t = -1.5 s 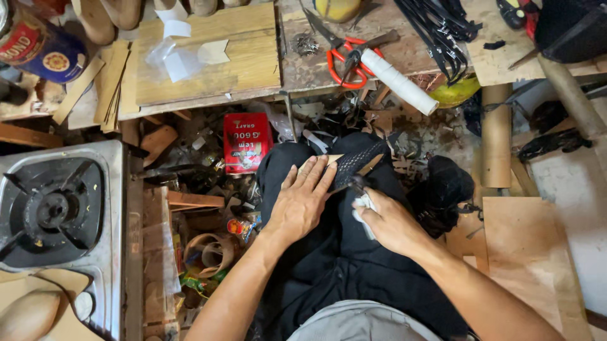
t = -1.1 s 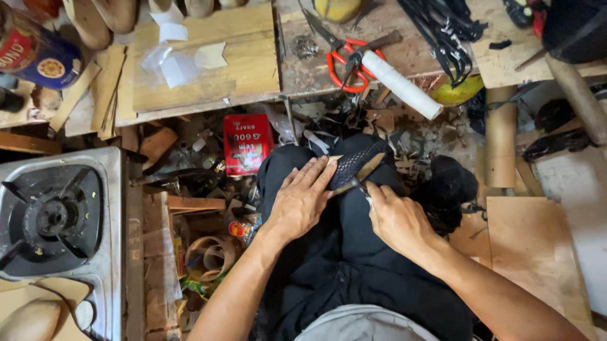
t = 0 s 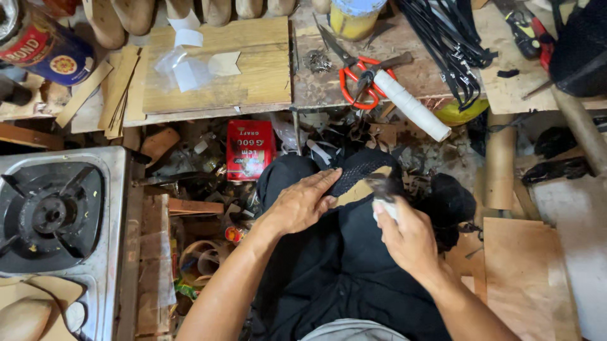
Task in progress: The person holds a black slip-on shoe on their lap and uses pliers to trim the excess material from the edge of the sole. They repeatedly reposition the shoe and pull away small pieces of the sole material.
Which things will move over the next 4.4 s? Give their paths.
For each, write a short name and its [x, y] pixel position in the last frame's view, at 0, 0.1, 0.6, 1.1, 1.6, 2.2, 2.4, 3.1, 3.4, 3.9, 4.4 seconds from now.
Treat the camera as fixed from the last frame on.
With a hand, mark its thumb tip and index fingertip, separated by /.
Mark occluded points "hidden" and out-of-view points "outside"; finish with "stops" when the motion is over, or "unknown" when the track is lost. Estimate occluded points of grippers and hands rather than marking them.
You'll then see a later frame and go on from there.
black slip-on shoe with tan sole: [349, 185] [351, 185] [335, 188] [340, 189] [340, 202] [324, 200] [333, 204] [323, 259] [333, 269] [327, 257] [349, 269]
metal pliers with white-wrapped handles: [383, 201] [385, 198] [370, 192] [379, 204] [399, 202] [408, 172] [375, 95] [333, 78] [323, 69] [327, 49] [378, 236]
left hand: [331, 201]/[336, 170] [333, 199]/[338, 169] [298, 209]/[299, 188] [309, 220]/[297, 187] [307, 248]/[309, 212] [289, 237]/[278, 196] [300, 237]/[289, 196] [288, 267]/[286, 224] [303, 255]/[312, 215] [317, 243]/[289, 196] [352, 244]/[337, 195]
right hand: [378, 207]/[376, 205] [380, 200]/[383, 193] [364, 201]/[375, 205] [380, 218]/[379, 217] [403, 216]/[393, 194] [404, 179]/[400, 154] [366, 97]/[369, 68] [322, 70]/[304, 33] [314, 65]/[295, 41] [315, 55]/[303, 6] [390, 252]/[369, 222]

